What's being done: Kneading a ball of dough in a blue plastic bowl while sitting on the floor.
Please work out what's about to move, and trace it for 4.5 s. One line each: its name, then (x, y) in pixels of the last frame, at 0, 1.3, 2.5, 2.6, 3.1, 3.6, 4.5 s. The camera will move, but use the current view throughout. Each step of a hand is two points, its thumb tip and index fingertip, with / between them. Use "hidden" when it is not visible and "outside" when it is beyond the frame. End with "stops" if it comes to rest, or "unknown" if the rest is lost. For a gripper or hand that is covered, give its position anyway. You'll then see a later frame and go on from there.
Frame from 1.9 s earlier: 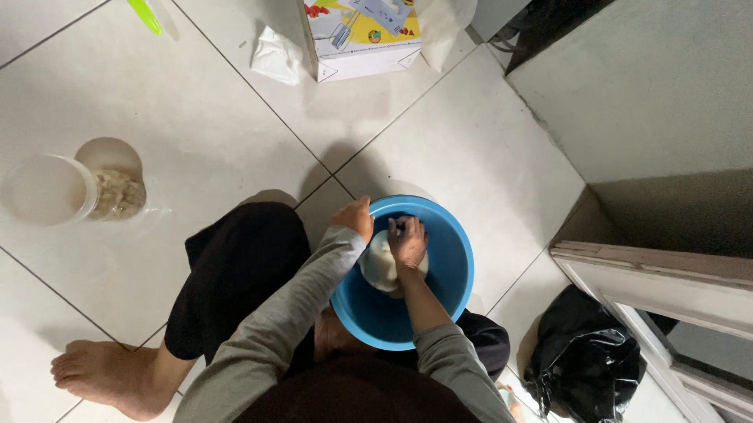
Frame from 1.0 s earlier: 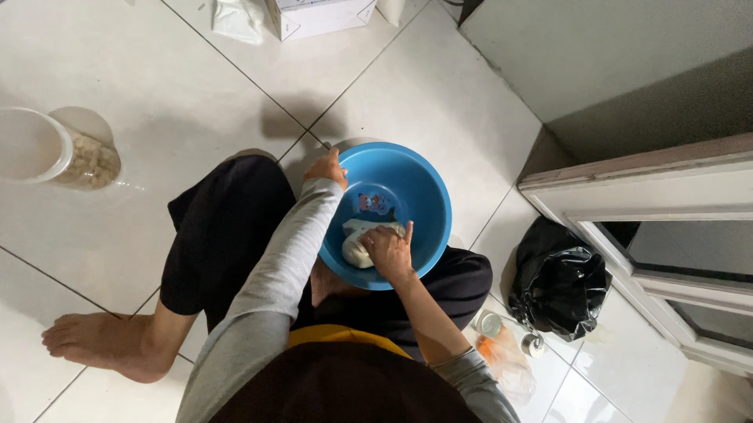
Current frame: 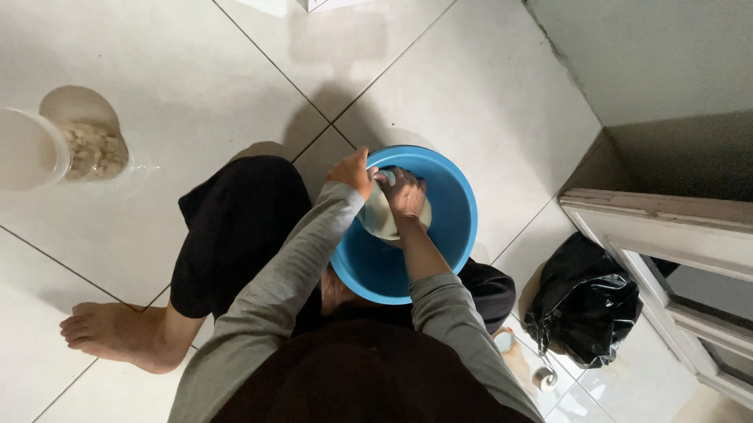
ball of white dough: (395, 211) (390, 215) (379, 234) (380, 230) (385, 217) (382, 213) (380, 245)
left hand: (373, 168)/(363, 159) (360, 179)/(347, 160) (361, 184)/(348, 170) (360, 184)/(347, 168) (357, 191)/(346, 173) (355, 187)/(343, 168) (355, 193)/(343, 173)
right hand: (374, 177)/(390, 173) (431, 196)/(424, 203) (353, 233)/(368, 221) (357, 221)/(371, 199) (376, 184)/(383, 189) (386, 172)/(392, 173) (368, 252)/(370, 252)

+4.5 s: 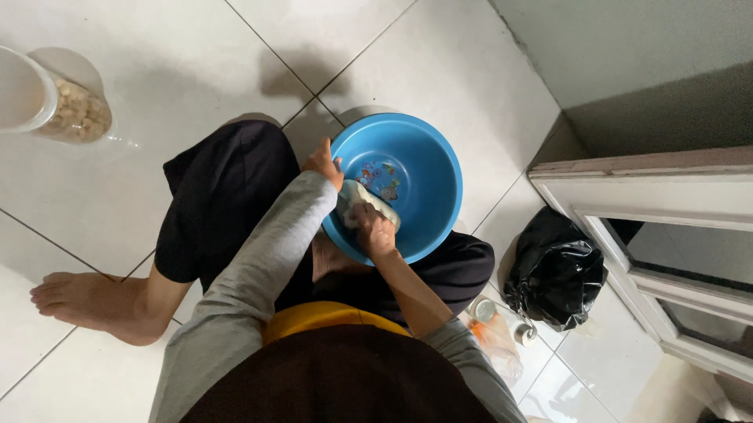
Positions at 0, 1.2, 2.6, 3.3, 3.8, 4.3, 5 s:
ball of white dough: (366, 209) (369, 182) (382, 220) (379, 200) (381, 181) (388, 179) (380, 204)
left hand: (339, 158)/(326, 140) (337, 155)/(324, 138) (339, 163)/(329, 144) (339, 164)/(328, 147) (340, 163)/(331, 154) (341, 197)/(327, 188) (347, 167)/(330, 149)
right hand: (354, 217)/(356, 216) (382, 206)/(386, 181) (380, 245)/(390, 242) (371, 207)/(376, 209) (368, 169)/(377, 168) (361, 171)/(369, 173) (426, 193)/(417, 196)

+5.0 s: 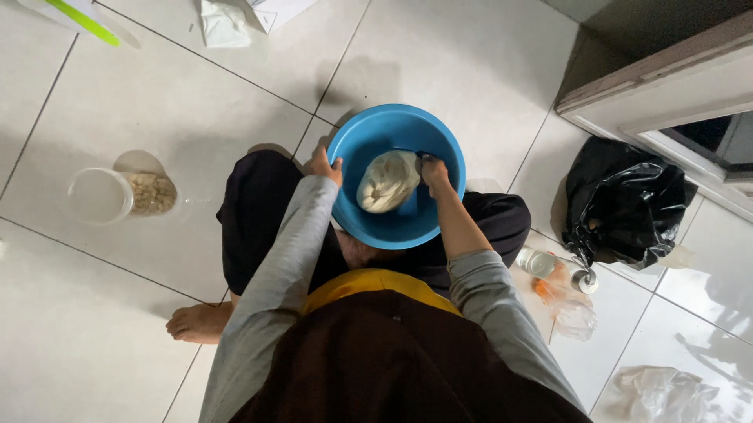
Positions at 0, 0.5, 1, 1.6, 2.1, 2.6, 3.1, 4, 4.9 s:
blue plastic bowl: (395, 176) (391, 189) (394, 187) (384, 193) (388, 178) (392, 174) (394, 179) (388, 171) (392, 172)
ball of white dough: (388, 181) (378, 208) (383, 203) (371, 206) (379, 192) (379, 194) (388, 207) (383, 190) (383, 185)
left hand: (340, 157)/(323, 145) (333, 194)/(311, 188) (341, 157)/(324, 151) (332, 168)/(316, 170) (331, 162)/(315, 158) (332, 162)/(314, 153) (335, 164)/(319, 154) (329, 159)/(310, 155) (336, 162)/(316, 155)
right hand: (430, 156)/(425, 162) (375, 215)/(382, 214) (370, 225)/(383, 225) (345, 219)/(356, 227) (370, 218)/(372, 220) (365, 140)/(368, 143) (382, 217)/(391, 211) (355, 191)/(372, 195) (371, 194)/(373, 195)

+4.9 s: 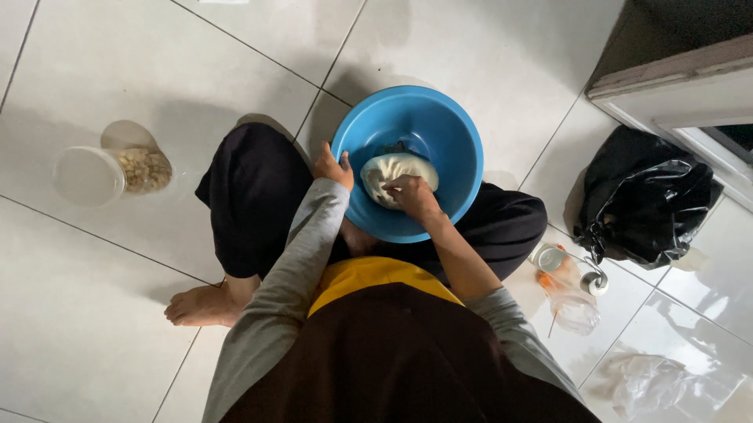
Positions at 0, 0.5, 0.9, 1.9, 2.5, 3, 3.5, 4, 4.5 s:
ball of white dough: (398, 180) (395, 183) (399, 183) (390, 190) (388, 195) (388, 192) (386, 194) (388, 192) (386, 181)
right hand: (385, 189)/(387, 190) (413, 174)/(422, 169) (429, 164)/(425, 167) (453, 159)/(437, 162) (441, 166)/(428, 164) (440, 166)/(432, 163) (445, 166)/(440, 154) (424, 173)/(429, 156) (387, 206)/(395, 162)

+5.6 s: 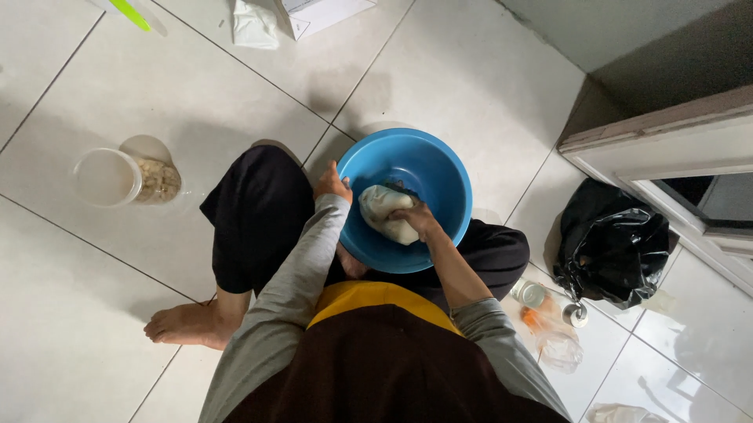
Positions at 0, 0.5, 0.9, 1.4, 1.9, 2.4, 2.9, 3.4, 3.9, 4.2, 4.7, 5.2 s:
ball of white dough: (388, 214) (383, 205) (374, 207) (381, 199) (380, 208) (383, 209) (380, 203) (385, 211) (402, 228) (399, 228) (382, 209) (383, 199)
right hand: (383, 213)/(401, 198) (392, 210)/(425, 184) (384, 214)/(383, 209) (399, 185)/(401, 166) (393, 216)/(400, 194) (402, 228)/(402, 218) (393, 172)/(386, 155) (350, 209)/(365, 209) (414, 251)/(421, 238) (409, 249)/(414, 240) (358, 211)/(362, 206) (351, 190)/(366, 189)

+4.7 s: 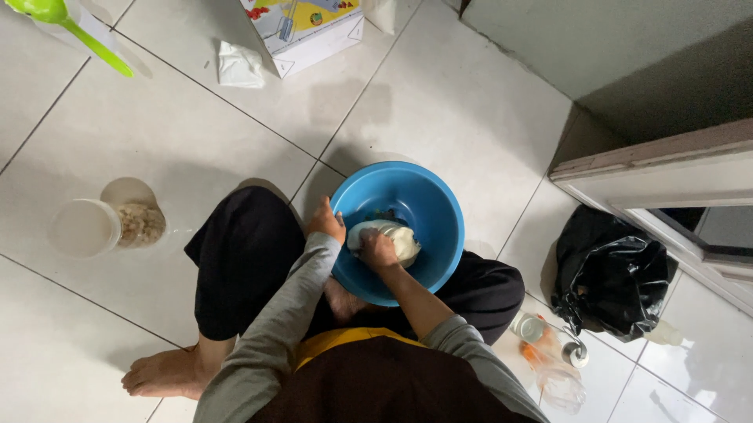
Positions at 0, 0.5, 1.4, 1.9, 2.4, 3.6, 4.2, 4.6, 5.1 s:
ball of white dough: (384, 243) (384, 234) (384, 235) (376, 242) (375, 233) (382, 233) (388, 250) (401, 254) (386, 253)
right hand: (360, 246)/(363, 240) (352, 225)/(367, 224) (404, 227)/(407, 222) (369, 265)/(372, 254) (359, 236)/(362, 231) (407, 192)/(409, 193) (361, 252)/(366, 250) (419, 276)/(426, 256) (363, 223)/(378, 219)

